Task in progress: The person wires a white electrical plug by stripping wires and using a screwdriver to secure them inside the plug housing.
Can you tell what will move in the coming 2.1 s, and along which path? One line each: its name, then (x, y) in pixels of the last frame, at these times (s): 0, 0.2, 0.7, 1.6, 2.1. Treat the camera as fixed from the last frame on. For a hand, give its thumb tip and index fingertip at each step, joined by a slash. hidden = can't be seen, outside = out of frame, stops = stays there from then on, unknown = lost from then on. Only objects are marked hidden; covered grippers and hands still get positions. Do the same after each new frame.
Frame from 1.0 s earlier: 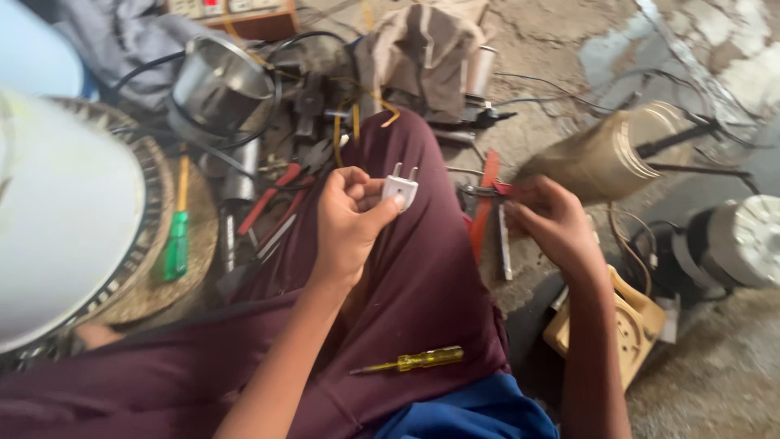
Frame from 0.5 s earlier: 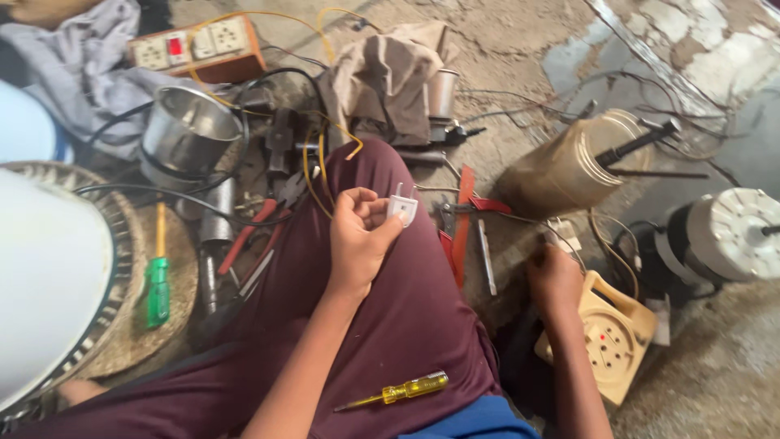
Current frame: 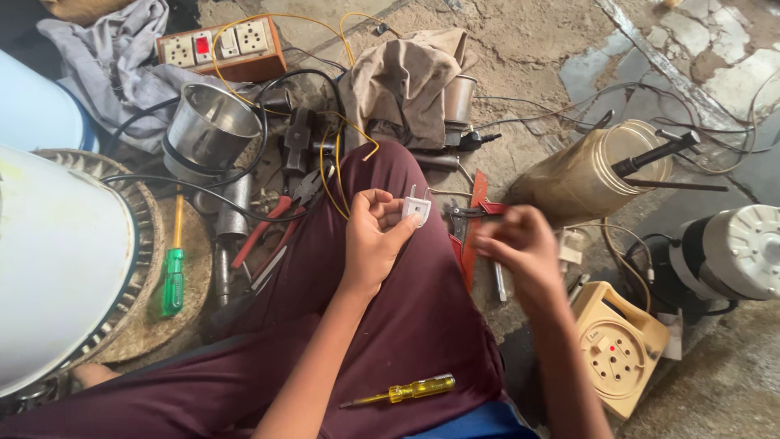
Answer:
yellow-handled screwdriver: (403, 391) (403, 391) (403, 391) (458, 269) (487, 223)
right hand: (488, 240)/(510, 222) (433, 214)/(463, 198) (424, 210)/(456, 185) (474, 286)/(463, 257) (483, 230)/(508, 210)

